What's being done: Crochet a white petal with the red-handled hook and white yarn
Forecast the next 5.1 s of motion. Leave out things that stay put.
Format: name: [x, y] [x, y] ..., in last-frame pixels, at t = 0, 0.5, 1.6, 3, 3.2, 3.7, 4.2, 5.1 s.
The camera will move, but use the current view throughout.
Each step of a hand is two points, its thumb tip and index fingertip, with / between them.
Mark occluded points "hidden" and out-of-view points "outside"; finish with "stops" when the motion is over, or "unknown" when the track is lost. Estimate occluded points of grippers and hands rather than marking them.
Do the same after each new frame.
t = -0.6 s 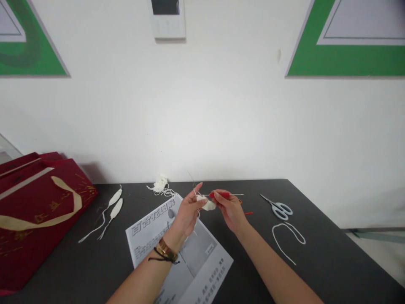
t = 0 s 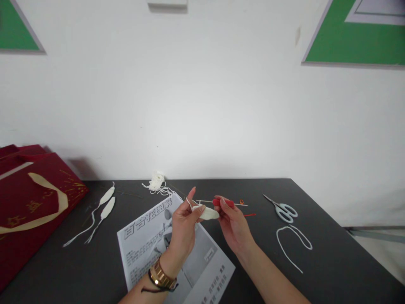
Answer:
red-handled crochet hook: [223, 203] [225, 203] [219, 209] [235, 205] [238, 205] [239, 213] [226, 240] [227, 237]
white crocheted petal with yarn and wire: [208, 214] [209, 215] [202, 212] [208, 222] [207, 223] [205, 219] [202, 208] [201, 205]
left hand: [205, 207]/[196, 189] [206, 208]/[192, 187] [202, 207]/[193, 190] [212, 217]/[199, 192] [211, 215]/[198, 191] [208, 212]/[194, 191] [203, 209]/[188, 189] [201, 205]/[189, 183]
right hand: [222, 199]/[219, 197] [222, 201]/[219, 200] [219, 207]/[217, 204] [231, 204]/[227, 206] [234, 205]/[230, 208] [230, 214]/[225, 214] [218, 236]/[208, 225] [219, 236]/[209, 227]

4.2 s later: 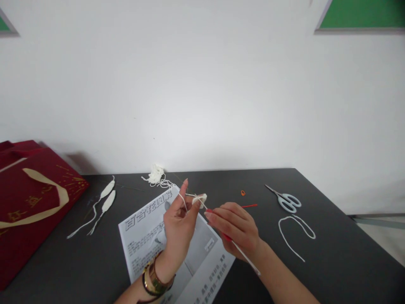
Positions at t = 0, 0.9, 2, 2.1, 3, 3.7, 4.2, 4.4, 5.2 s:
red-handled crochet hook: [225, 232] [226, 229] [230, 196] [224, 197] [227, 201] [228, 212] [235, 203] [235, 204] [241, 210]
white crocheted petal with yarn and wire: [200, 200] [199, 196] [209, 204] [206, 202] [205, 205] [206, 204] [204, 210] [202, 214] [199, 225]
left hand: [201, 200]/[185, 180] [199, 197]/[186, 174] [204, 206]/[200, 192] [202, 204]/[199, 194] [204, 203]/[198, 182] [199, 200]/[195, 181] [196, 203]/[194, 184] [195, 206]/[195, 186] [195, 217]/[199, 191]
right hand: [217, 227]/[206, 217] [218, 227]/[206, 219] [230, 191]/[226, 192] [226, 193]/[222, 193] [222, 199]/[218, 198] [220, 211]/[217, 205] [231, 203]/[227, 200] [232, 206]/[228, 203] [236, 214]/[231, 211]

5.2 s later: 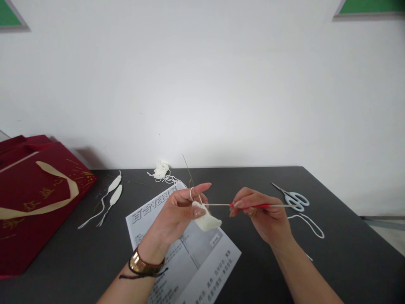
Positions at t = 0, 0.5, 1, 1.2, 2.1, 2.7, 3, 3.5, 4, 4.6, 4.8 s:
red-handled crochet hook: [251, 205] [251, 211] [252, 206] [251, 206] [240, 197] [241, 195] [242, 196] [236, 198] [231, 197] stops
white crocheted petal with yarn and wire: [207, 220] [203, 225] [204, 231] [204, 230] [212, 223] [211, 223] [210, 225] [210, 222] [214, 209] [220, 206] [226, 207]
left hand: [203, 212]/[207, 186] [200, 214]/[210, 191] [204, 222]/[213, 201] [207, 222]/[214, 201] [210, 219]/[215, 201] [209, 215]/[214, 198] [208, 212]/[214, 200] [209, 211]/[215, 194] [220, 209]/[223, 196] [224, 212]/[227, 195] [232, 210]/[233, 198]
right hand: [246, 209]/[240, 207] [246, 214]/[240, 214] [248, 210]/[242, 207] [247, 208]/[241, 206] [240, 193]/[234, 195] [240, 189]/[235, 191] [241, 190]/[236, 192] [236, 192]/[230, 194] [230, 192]/[225, 194] [232, 190]/[226, 192] [234, 189]/[231, 192]

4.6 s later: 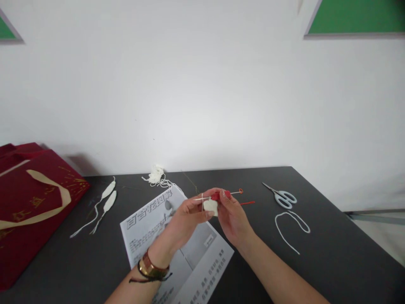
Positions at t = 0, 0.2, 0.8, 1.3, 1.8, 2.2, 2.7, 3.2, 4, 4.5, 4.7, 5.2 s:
red-handled crochet hook: [221, 196] [222, 195] [233, 195] [232, 197] [220, 197] [220, 195] [222, 195] [214, 219] [225, 196] [234, 196] [236, 199] [226, 217]
white crocheted petal with yarn and wire: [210, 207] [217, 208] [234, 211] [229, 213] [214, 209] [210, 207] [208, 205] [208, 201] [207, 220] [205, 220] [204, 219] [200, 208]
left hand: [214, 212]/[217, 196] [222, 210]/[223, 199] [205, 213]/[209, 211] [217, 228]/[211, 182] [211, 203]/[193, 178] [207, 202]/[188, 174] [205, 200]/[185, 173] [201, 198]/[191, 177] [206, 211]/[198, 181] [206, 211]/[197, 180] [206, 209]/[195, 179] [203, 203]/[187, 176]
right hand: [221, 191]/[217, 193] [224, 190]/[221, 193] [235, 186]/[233, 192] [232, 188]/[229, 196] [221, 193]/[217, 195] [221, 192]/[222, 191] [223, 191]/[224, 191] [214, 215]/[206, 211] [226, 192]/[223, 195] [233, 195]/[231, 199] [233, 199]/[230, 202] [221, 217]/[214, 217]

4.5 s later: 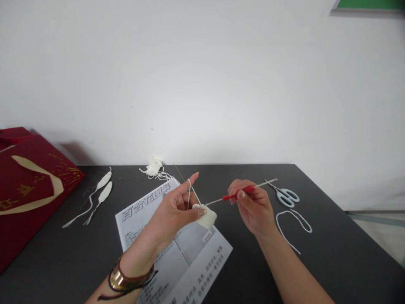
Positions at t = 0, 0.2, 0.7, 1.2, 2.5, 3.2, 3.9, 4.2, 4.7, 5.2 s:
red-handled crochet hook: [239, 193] [241, 196] [230, 216] [226, 213] [237, 207] [234, 189] [229, 192] [218, 219] [234, 201] [237, 199]
white crocheted petal with yarn and wire: [206, 217] [204, 216] [200, 203] [200, 192] [203, 198] [208, 204] [206, 194] [209, 193] [204, 202] [200, 214]
left hand: [207, 208]/[197, 174] [207, 206]/[196, 173] [204, 199]/[186, 169] [198, 192]/[175, 167] [200, 196]/[186, 163] [204, 206]/[201, 175] [204, 196]/[199, 179] [201, 194]/[194, 172] [196, 196]/[193, 171] [191, 206]/[197, 179]
right hand: [238, 192]/[235, 196] [238, 196]/[234, 199] [223, 215]/[217, 215] [219, 212]/[212, 205] [229, 207]/[223, 206] [235, 183]/[230, 189] [225, 191]/[220, 189] [214, 224]/[207, 214] [228, 201]/[225, 197] [235, 200]/[230, 198]

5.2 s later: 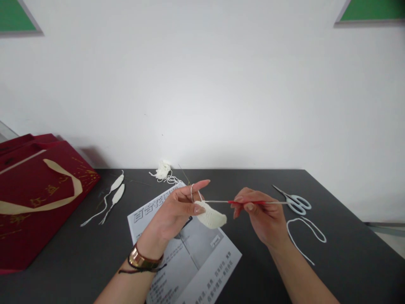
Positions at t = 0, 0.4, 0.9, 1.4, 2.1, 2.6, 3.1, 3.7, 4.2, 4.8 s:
red-handled crochet hook: [247, 203] [248, 206] [245, 200] [230, 197] [222, 199] [225, 198] [226, 197] [228, 197] stops
white crocheted petal with yarn and wire: [211, 217] [207, 231] [210, 230] [213, 212] [210, 211] [216, 211] stops
left hand: [203, 209]/[207, 183] [200, 222]/[213, 196] [205, 225]/[214, 202] [213, 211]/[215, 189] [214, 202]/[213, 195] [217, 203]/[210, 185] [215, 200]/[204, 180] [213, 201]/[207, 183] stops
right hand: [246, 204]/[241, 202] [248, 208]/[242, 207] [246, 198]/[241, 201] [231, 192]/[225, 195] [221, 198]/[217, 195] [222, 198]/[222, 196] stops

